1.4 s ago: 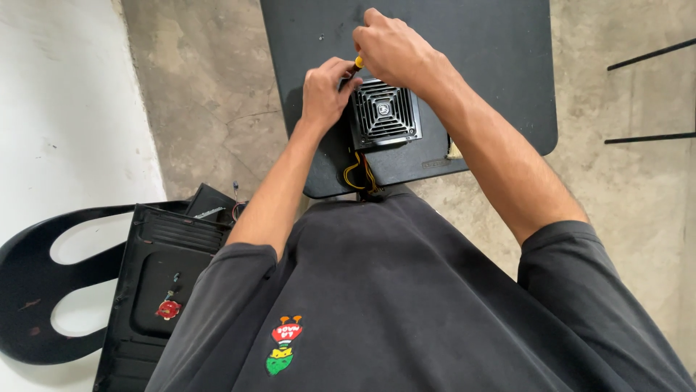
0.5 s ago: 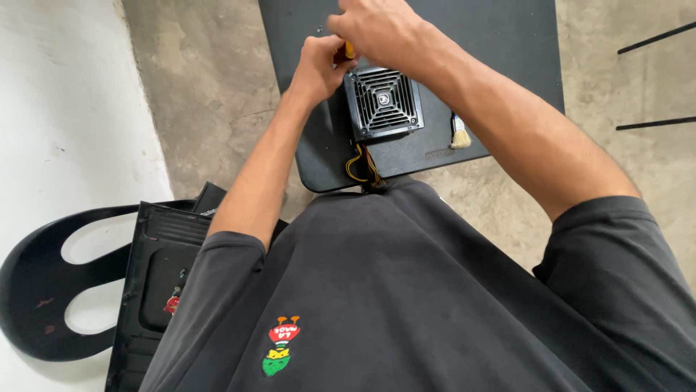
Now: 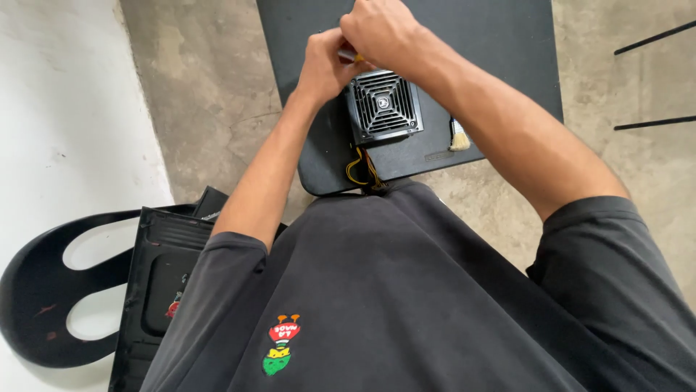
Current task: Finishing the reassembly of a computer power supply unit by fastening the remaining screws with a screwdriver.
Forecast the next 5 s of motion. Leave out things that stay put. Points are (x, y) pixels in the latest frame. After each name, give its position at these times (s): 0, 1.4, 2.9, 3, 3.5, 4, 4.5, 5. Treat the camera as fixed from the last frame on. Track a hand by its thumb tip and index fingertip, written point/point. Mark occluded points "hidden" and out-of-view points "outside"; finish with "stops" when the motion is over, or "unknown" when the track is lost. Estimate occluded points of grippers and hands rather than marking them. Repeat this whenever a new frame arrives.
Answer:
yellow-handled screwdriver: (355, 57) (351, 60) hidden hidden hidden hidden (418, 29) (455, 51)
small silver screw: hidden hidden hidden hidden hidden hidden (365, 28) (396, 33)
left hand: (382, 64)/(362, 54) (356, 59)/(354, 66) (352, 95)/(349, 74) (330, 79)/(339, 61) (320, 32)/(318, 31) (313, 30)/(320, 29) (360, 28)/(356, 25) (394, 33)/(393, 28)
right hand: (371, 51)/(367, 43) (361, 50)/(350, 35) (364, 52)/(359, 55) (364, 52)/(358, 58) (370, 54)/(364, 68) (364, 58)/(357, 76) (417, 28)/(431, 25) (458, 52)/(461, 49)

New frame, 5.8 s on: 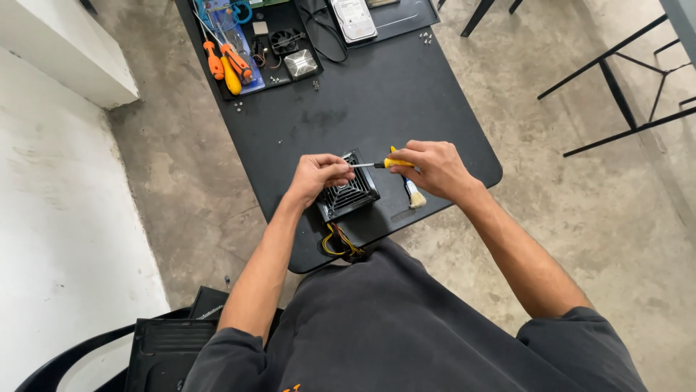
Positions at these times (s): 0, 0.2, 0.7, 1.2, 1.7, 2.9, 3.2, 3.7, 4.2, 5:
yellow-handled screwdriver: (387, 163) (390, 166) (394, 168) (396, 162) (392, 142) (365, 144) (362, 140) (355, 137) stops
small silver screw: (349, 166) (353, 168) (357, 165) (358, 155) (358, 146) hidden hidden hidden hidden hidden
left hand: (349, 167)/(348, 165) (353, 171)/(353, 167) (353, 167)/(353, 163) (358, 159)/(358, 161) (357, 147)/(358, 147) (347, 154)/(358, 151) (368, 148)/(361, 142) (360, 142)/(349, 144) (373, 142)/(367, 126) (359, 137)/(352, 138)
right hand: (391, 167)/(391, 159) (392, 168)/(394, 161) (397, 168)/(397, 168) (394, 159)/(399, 161) (393, 137)/(398, 144) (363, 138)/(379, 137) (361, 134)/(369, 121) (363, 137)/(353, 116) (368, 122)/(367, 121) (372, 122)/(371, 127)

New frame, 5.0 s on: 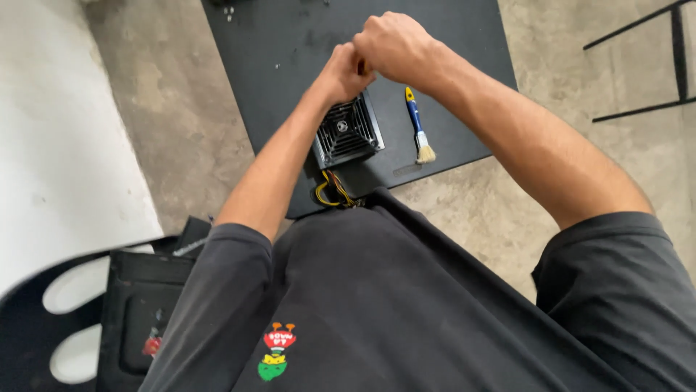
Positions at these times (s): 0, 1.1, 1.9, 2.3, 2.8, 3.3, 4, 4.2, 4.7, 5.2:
yellow-handled screwdriver: (362, 66) (363, 71) (363, 78) (399, 89) (454, 157) (416, 142) (414, 166) (415, 170) (365, 149) (361, 161)
small silver screw: (277, 65) (277, 65) (277, 65) (277, 65) hidden hidden hidden hidden (321, 133) (321, 142)
left hand: (364, 72)/(356, 72) (368, 77)/(369, 63) (348, 105)/(341, 90) (266, 68)/(269, 71) (272, 71)/(270, 74) (277, 70)/(269, 67) (277, 65)/(273, 66) (269, 65)/(266, 69) (320, 129)/(318, 131) (318, 143)/(319, 142)
right hand: (382, 55)/(380, 61) (371, 56)/(372, 61) (362, 66)/(366, 57) (406, 91)/(413, 97) (460, 160)/(459, 161) (425, 146)/(426, 144) (423, 173)/(424, 168) (424, 178)/(425, 172) (376, 155)/(371, 141) (372, 166)/(367, 155)

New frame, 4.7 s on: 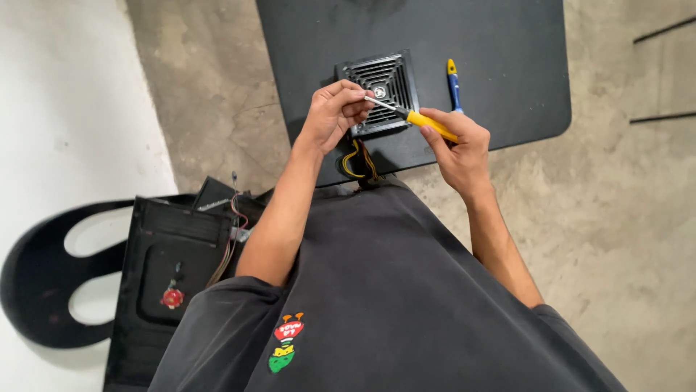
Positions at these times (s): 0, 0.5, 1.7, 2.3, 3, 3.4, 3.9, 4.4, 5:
yellow-handled screwdriver: (413, 118) (407, 130) (417, 162) (415, 159) (400, 136) (393, 135) (388, 136) (386, 133) (384, 129)
small silver screw: (365, 97) (362, 107) (375, 155) (376, 149) hidden hidden hidden hidden hidden
left hand: (365, 93)/(363, 94) (359, 108)/(360, 108) (373, 155)/(374, 156) (374, 149)/(373, 150) (370, 133)/(368, 135) (367, 134)/(365, 135) (362, 135)/(361, 136) stops
right hand: (425, 125)/(421, 109) (417, 137)/(414, 124) (426, 164)/(422, 160) (425, 160)/(421, 153) (402, 138)/(405, 130) (395, 137)/(396, 130) (389, 139)/(390, 131) (389, 137)/(389, 130) (387, 133)/(389, 126)

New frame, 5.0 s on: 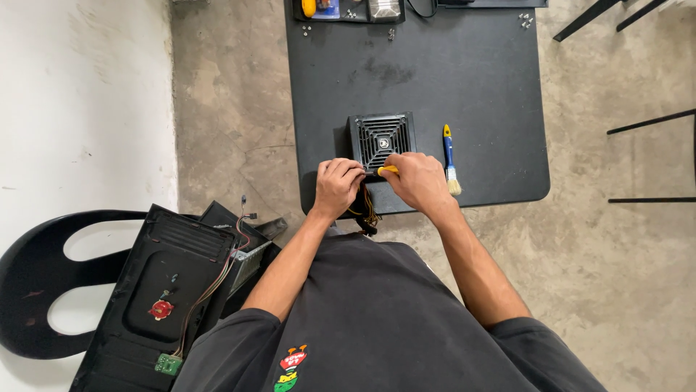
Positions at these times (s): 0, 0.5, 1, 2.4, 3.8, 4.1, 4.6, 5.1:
yellow-handled screwdriver: (384, 171) (380, 165) (368, 163) hidden hidden hidden hidden hidden
right hand: (386, 174)/(388, 168) (381, 169)/(382, 163) (372, 164)/(371, 157) (369, 154)/(369, 159) (372, 156)/(373, 153) (373, 156)/(381, 163) (365, 148)/(370, 150) (366, 165)/(371, 155)

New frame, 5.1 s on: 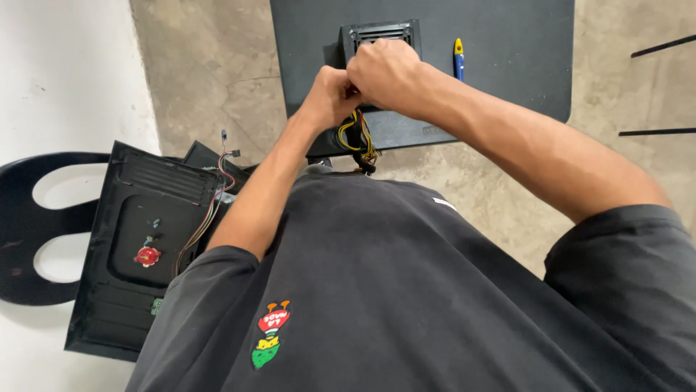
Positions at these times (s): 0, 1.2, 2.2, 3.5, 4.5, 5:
right hand: (365, 91)/(370, 78) (372, 82)/(377, 86) (361, 82)/(372, 83) (368, 80)/(378, 89) (366, 92)/(380, 82) (375, 88)/(375, 98)

